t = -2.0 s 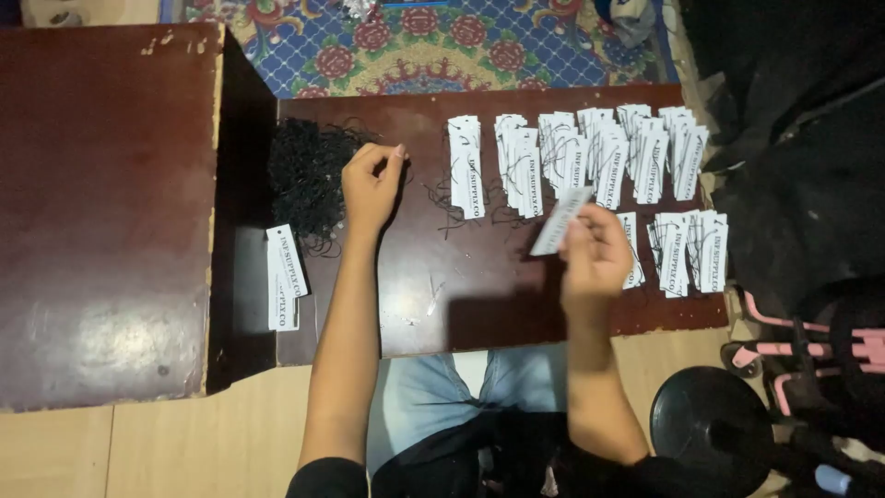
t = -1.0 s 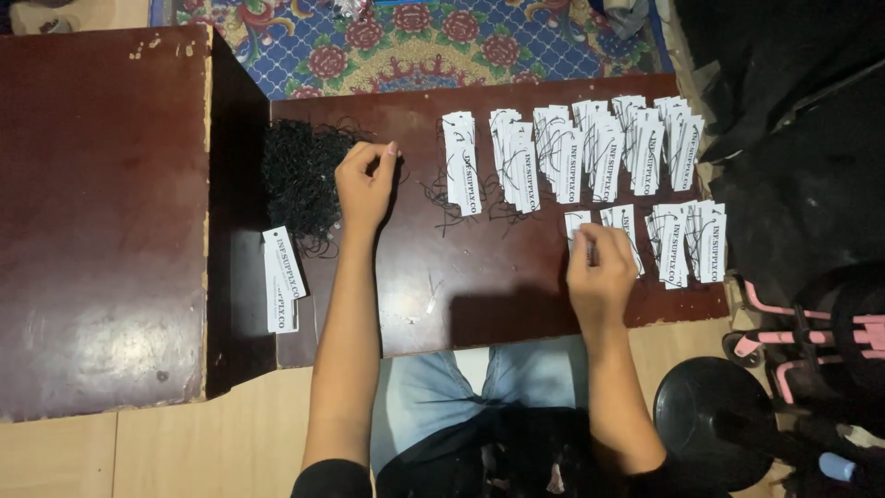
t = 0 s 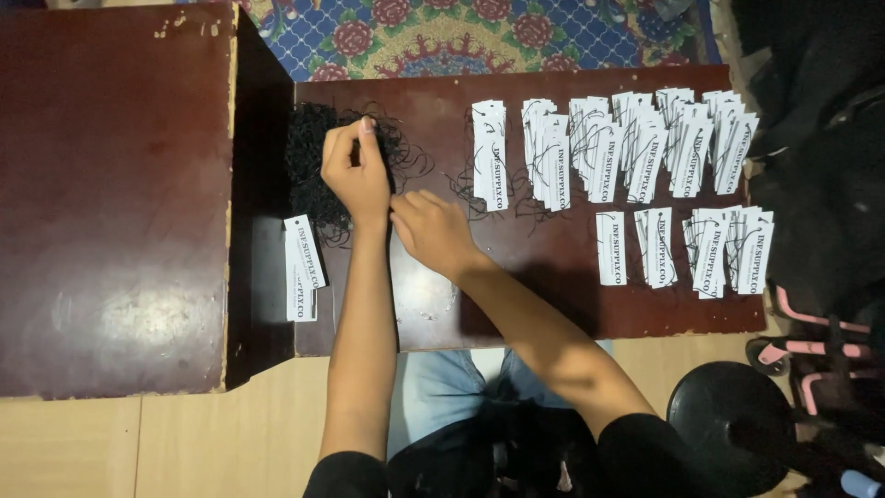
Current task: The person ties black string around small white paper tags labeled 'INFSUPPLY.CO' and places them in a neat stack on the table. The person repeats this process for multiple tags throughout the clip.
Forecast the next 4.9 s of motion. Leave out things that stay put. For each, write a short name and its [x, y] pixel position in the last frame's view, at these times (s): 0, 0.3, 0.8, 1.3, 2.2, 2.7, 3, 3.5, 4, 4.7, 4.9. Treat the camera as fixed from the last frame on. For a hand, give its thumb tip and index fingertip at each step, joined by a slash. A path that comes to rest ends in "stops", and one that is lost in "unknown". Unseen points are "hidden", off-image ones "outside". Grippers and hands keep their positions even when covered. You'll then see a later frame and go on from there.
thin black string: hidden hidden hidden [383, 176] [374, 182] [415, 150] [393, 176] [420, 154] [390, 181] [419, 152] [431, 154]
left hand: [366, 121]/[374, 127] [331, 136]/[351, 145] [322, 138]/[347, 152] [334, 134]/[358, 150] [363, 128]/[379, 140] [400, 136]/[418, 176] [395, 144]/[404, 147] [402, 141]/[404, 184] [380, 145]/[387, 152] [417, 145]/[417, 146] [430, 154]/[429, 156]
right hand: [395, 212]/[394, 213] [392, 216]/[395, 224] [390, 197]/[381, 180] [394, 190]/[391, 185] [383, 221]/[382, 230] [439, 157]/[433, 155] [392, 202]/[392, 209] [444, 158]/[435, 157] [388, 212]/[393, 221] [369, 269]/[376, 272] [350, 251]/[350, 253]

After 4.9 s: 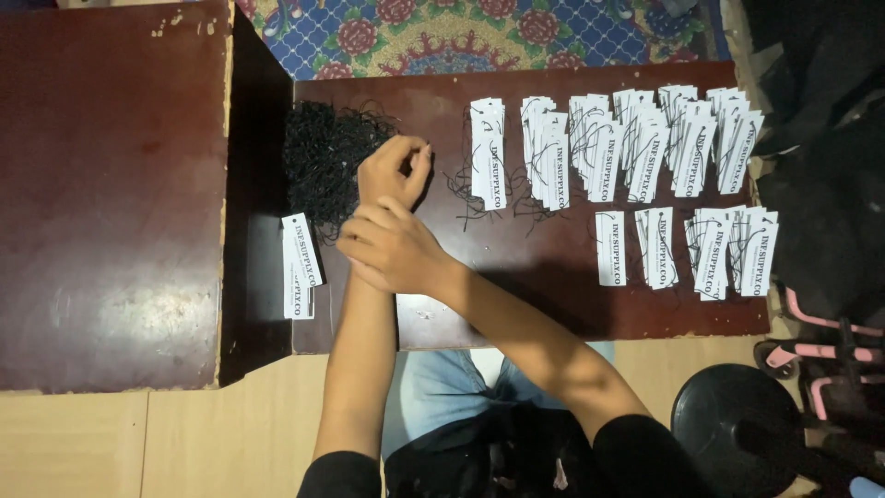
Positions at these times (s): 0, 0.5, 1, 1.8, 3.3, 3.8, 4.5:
white paper tag: [303, 250] [303, 250] [303, 250] [360, 203] [444, 173] [443, 175] [433, 182]
right hand: [345, 248]/[345, 249] [332, 221]/[331, 222] [316, 208]/[311, 205] [360, 187]/[362, 159] [452, 153]/[439, 135] [452, 156]/[438, 136] [440, 167]/[428, 141]

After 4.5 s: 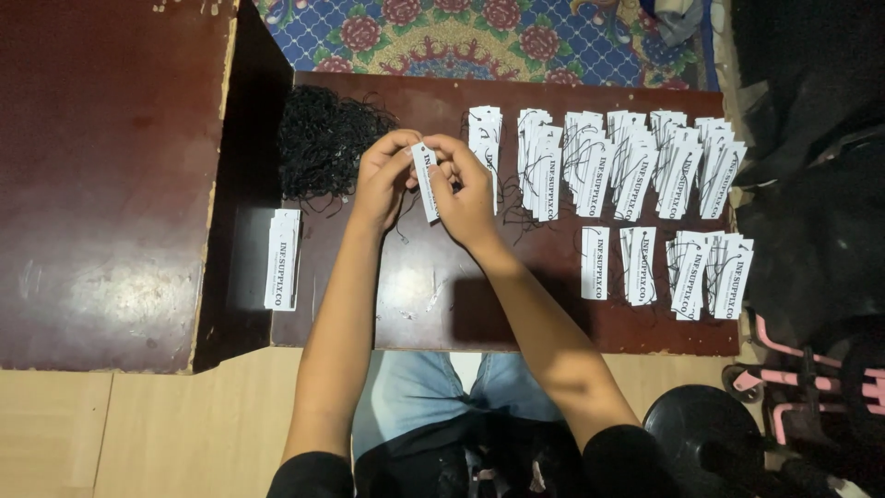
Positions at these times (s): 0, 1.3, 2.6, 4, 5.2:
white paper tag: [427, 183] [434, 189] [432, 195] [423, 163] [408, 156]
left hand: [414, 147]/[419, 149] [424, 157]/[431, 162] [425, 161]/[430, 168] [414, 140]/[416, 137] [403, 128]/[402, 112]
right hand: [436, 168]/[425, 142] [439, 165]/[431, 150] [441, 164]/[435, 162] [419, 195]/[414, 199] [426, 177]/[422, 179]

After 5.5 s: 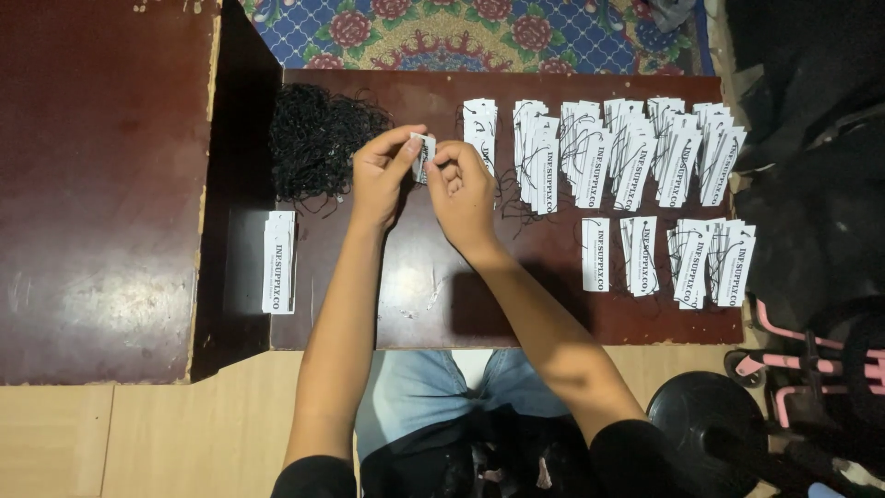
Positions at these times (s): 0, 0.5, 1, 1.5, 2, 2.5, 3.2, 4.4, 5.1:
white paper tag: [423, 158] [427, 168] [428, 171] [432, 166] [451, 160] [622, 268] [593, 254] stops
thin black string: [425, 154] [427, 158] [428, 159] [433, 154] [462, 147] [634, 256] [600, 246] [592, 248] [592, 248]
left hand: [417, 138]/[420, 123] [423, 142]/[424, 124] [425, 145]/[419, 123] [400, 131]/[410, 120] [402, 125]/[408, 127] [399, 127]/[404, 128] [400, 126]/[406, 128] [329, 118]/[341, 117] [332, 117]/[343, 118]
right hand: [433, 164]/[438, 164] [435, 164]/[445, 154] [432, 170]/[444, 151] [436, 163]/[448, 146] [463, 154]/[476, 140] [637, 262]/[655, 255] [610, 246]/[616, 241] [401, 214]/[405, 198] [382, 185]/[370, 166]

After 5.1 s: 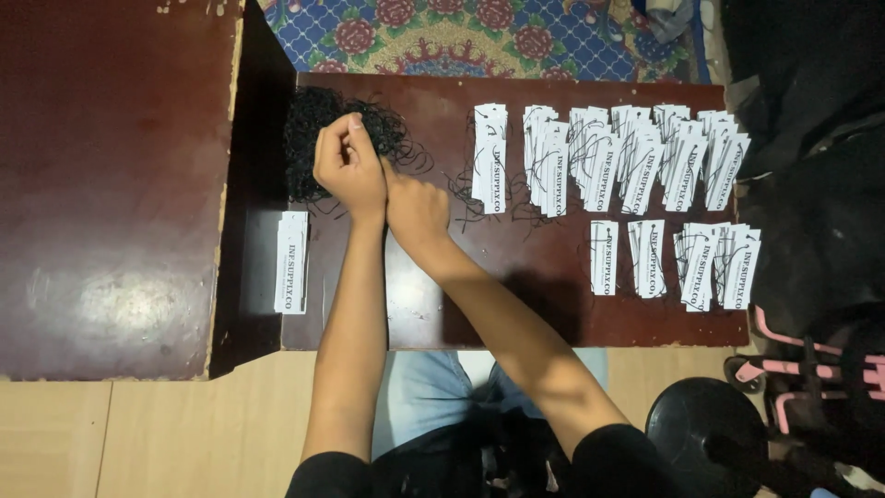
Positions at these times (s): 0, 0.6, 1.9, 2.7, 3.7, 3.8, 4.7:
thin black string: [387, 159] [405, 158] [419, 145] [400, 149] [390, 179] [398, 167] [442, 137]
left hand: [351, 118]/[361, 120] [350, 118]/[360, 119] [416, 137]/[411, 173] [394, 128]/[403, 130] [390, 126]/[400, 130] [400, 132]/[417, 143] [384, 130]/[391, 144]
right hand: [395, 186]/[384, 168] [396, 170]/[402, 176] [430, 156]/[420, 152] [410, 178]/[397, 173] [372, 243]/[372, 256] [400, 196]/[384, 205] [492, 143]/[480, 137]

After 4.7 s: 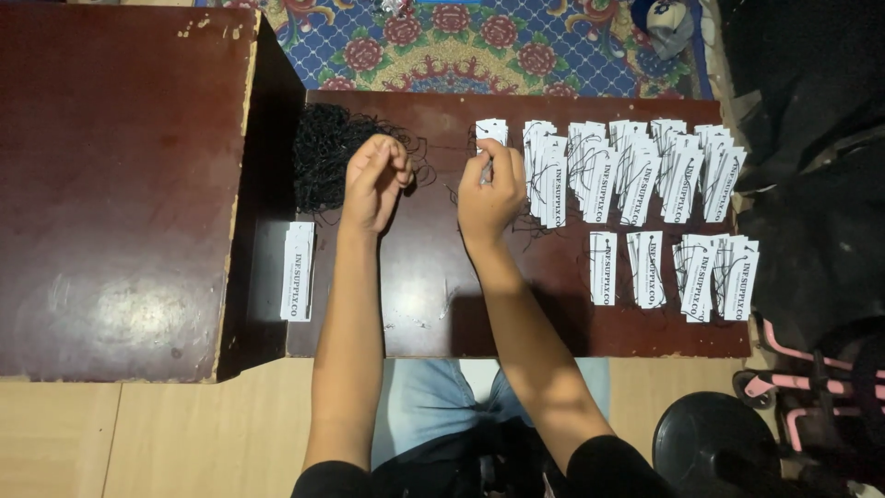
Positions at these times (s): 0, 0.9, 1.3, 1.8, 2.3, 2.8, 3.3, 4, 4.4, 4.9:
thin black string: [442, 148] [450, 153] [444, 153] [441, 151] [421, 159] [428, 153] [428, 155] [439, 156] [429, 157] [426, 156]
left hand: [387, 142]/[394, 156] [388, 154]/[390, 174] [360, 153]/[375, 152] [378, 147]/[375, 136] [400, 160]/[390, 131] [431, 155]/[425, 143] [427, 158]/[423, 140] [434, 164]/[441, 155] [427, 159]/[433, 154] [420, 156]/[424, 154]
right hand: [491, 154]/[479, 148] [514, 151]/[501, 147] [494, 152]/[481, 149] [488, 151]/[476, 148] [442, 159]/[433, 157] [433, 163]/[430, 154] [431, 159]/[429, 152] [442, 160]/[442, 165] [434, 159]/[433, 167] [390, 188]/[393, 188]

